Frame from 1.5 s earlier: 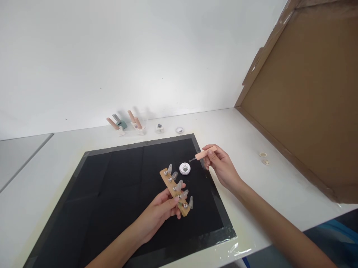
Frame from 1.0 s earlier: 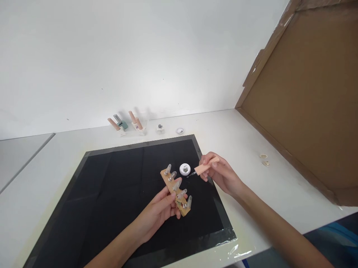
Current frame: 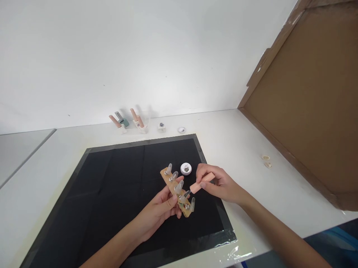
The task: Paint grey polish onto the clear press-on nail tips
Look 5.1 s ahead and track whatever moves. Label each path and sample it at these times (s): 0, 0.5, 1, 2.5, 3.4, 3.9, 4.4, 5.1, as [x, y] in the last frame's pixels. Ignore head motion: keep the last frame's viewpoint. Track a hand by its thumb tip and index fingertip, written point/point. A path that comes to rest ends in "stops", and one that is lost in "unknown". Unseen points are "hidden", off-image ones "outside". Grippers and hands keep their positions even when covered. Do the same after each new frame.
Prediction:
polish brush with peach handle: [200, 185] [207, 156] [191, 156] [190, 160] [198, 154] [191, 159] stops
right hand: [199, 181]/[199, 186] [210, 157]/[203, 155] [192, 162]/[184, 158] [192, 171]/[186, 166] [197, 161]/[193, 157] [189, 170]/[185, 162] [189, 170]/[185, 163] [190, 170]/[187, 164]

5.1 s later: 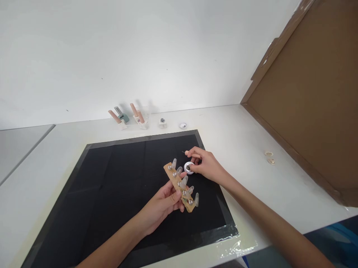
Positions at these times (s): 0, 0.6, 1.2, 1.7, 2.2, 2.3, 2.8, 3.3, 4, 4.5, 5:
polish brush with peach handle: [192, 154] [193, 155] [193, 154] [193, 154] [196, 154] [195, 154] [209, 148] [201, 158] [203, 155] [204, 155] [213, 157]
left hand: [182, 189]/[184, 171] [181, 188]/[184, 171] [182, 189]/[184, 171] [182, 189]/[185, 171] [182, 189]/[183, 169] [182, 189]/[183, 169] [182, 189]/[184, 171] [184, 191]/[188, 176] stops
right hand: [192, 166]/[189, 160] [192, 166]/[188, 160] [193, 166]/[190, 160] [192, 166]/[190, 160] [193, 164]/[190, 158] [193, 163]/[191, 158] [208, 147]/[203, 152] [199, 157]/[197, 164] [202, 154]/[200, 161] [203, 151]/[202, 160] [215, 151]/[209, 152]

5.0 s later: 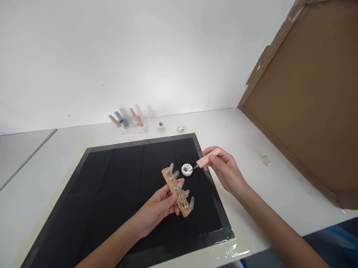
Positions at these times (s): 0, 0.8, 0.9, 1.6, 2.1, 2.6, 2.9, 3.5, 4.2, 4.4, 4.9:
polish brush with peach handle: [206, 159] [199, 175] [203, 174] [197, 190] [196, 190] [198, 186] [197, 191] [200, 177] [195, 165] [197, 164] [207, 153]
left hand: [179, 193]/[185, 180] [178, 195]/[184, 182] [178, 196]/[183, 179] [177, 195]/[182, 179] [178, 196]/[182, 179] [178, 200]/[182, 180] stops
right hand: [208, 154]/[203, 155] [200, 174]/[199, 174] [205, 172]/[201, 172] [193, 187]/[196, 194] [192, 188]/[196, 195] [193, 183]/[196, 190] [192, 188]/[196, 194] [196, 170]/[199, 178] [194, 163]/[193, 166] [196, 160]/[195, 165] [210, 150]/[206, 152]

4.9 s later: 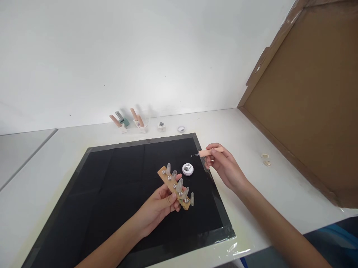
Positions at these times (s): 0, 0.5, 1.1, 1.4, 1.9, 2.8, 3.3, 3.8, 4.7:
polish brush with peach handle: [209, 152] [207, 168] [200, 177] [200, 178] [198, 176] [199, 176] [200, 175] [202, 179] [197, 187]
right hand: [211, 149]/[207, 151] [206, 163]/[204, 163] [200, 175]/[199, 178] [200, 177]/[198, 179] [196, 174]/[197, 179] [196, 174]/[197, 179] [198, 173]/[199, 177] [200, 180]/[199, 182] [196, 188]/[195, 191]

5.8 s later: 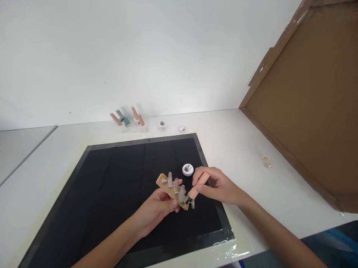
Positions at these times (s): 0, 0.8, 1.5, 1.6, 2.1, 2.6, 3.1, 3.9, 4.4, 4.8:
polish brush with peach handle: [197, 187] [196, 187] [200, 176] [200, 180] [198, 185] [198, 164] [199, 163] [199, 181] [200, 180] [198, 186]
left hand: [179, 200]/[182, 182] [180, 200]/[182, 182] [179, 199]/[182, 182] [179, 199]/[182, 182] [179, 199]/[182, 181] [179, 200]/[181, 181] [179, 199]/[181, 181] [176, 192]/[178, 178] [176, 194]/[178, 178] [176, 197]/[178, 179]
right hand: [195, 185]/[197, 189] [193, 186]/[196, 190] [197, 174]/[201, 181] [197, 178]/[198, 183] [195, 183]/[197, 188] [195, 165]/[193, 167] [197, 162]/[196, 168] [199, 178]/[196, 182] [197, 179]/[197, 180] [199, 188]/[196, 188]

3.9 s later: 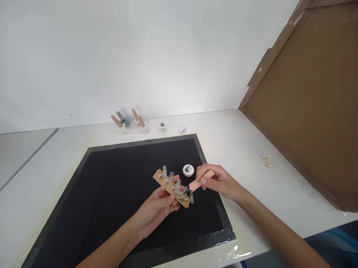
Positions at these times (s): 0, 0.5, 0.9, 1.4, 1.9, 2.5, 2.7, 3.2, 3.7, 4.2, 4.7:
polish brush with peach handle: [200, 182] [200, 180] [199, 187] [199, 181] [201, 181] [197, 185] [199, 183] [198, 187] [199, 182] [203, 175] [204, 175]
left hand: [176, 193]/[179, 178] [177, 195]/[179, 178] [177, 197]/[179, 180] [178, 198]/[179, 180] [178, 201]/[180, 181] [179, 200]/[181, 181] [179, 201]/[181, 182] [179, 201]/[182, 182] [179, 201]/[181, 182] [179, 200]/[181, 182] [179, 199]/[182, 187]
right hand: [199, 178]/[197, 183] [198, 179]/[197, 181] [200, 188]/[196, 188] [201, 183]/[197, 184] [199, 181]/[197, 183] [198, 186]/[194, 187] [198, 183]/[196, 185] [198, 186]/[196, 187] [198, 181]/[199, 186] [201, 174]/[200, 176] [204, 172]/[202, 174]

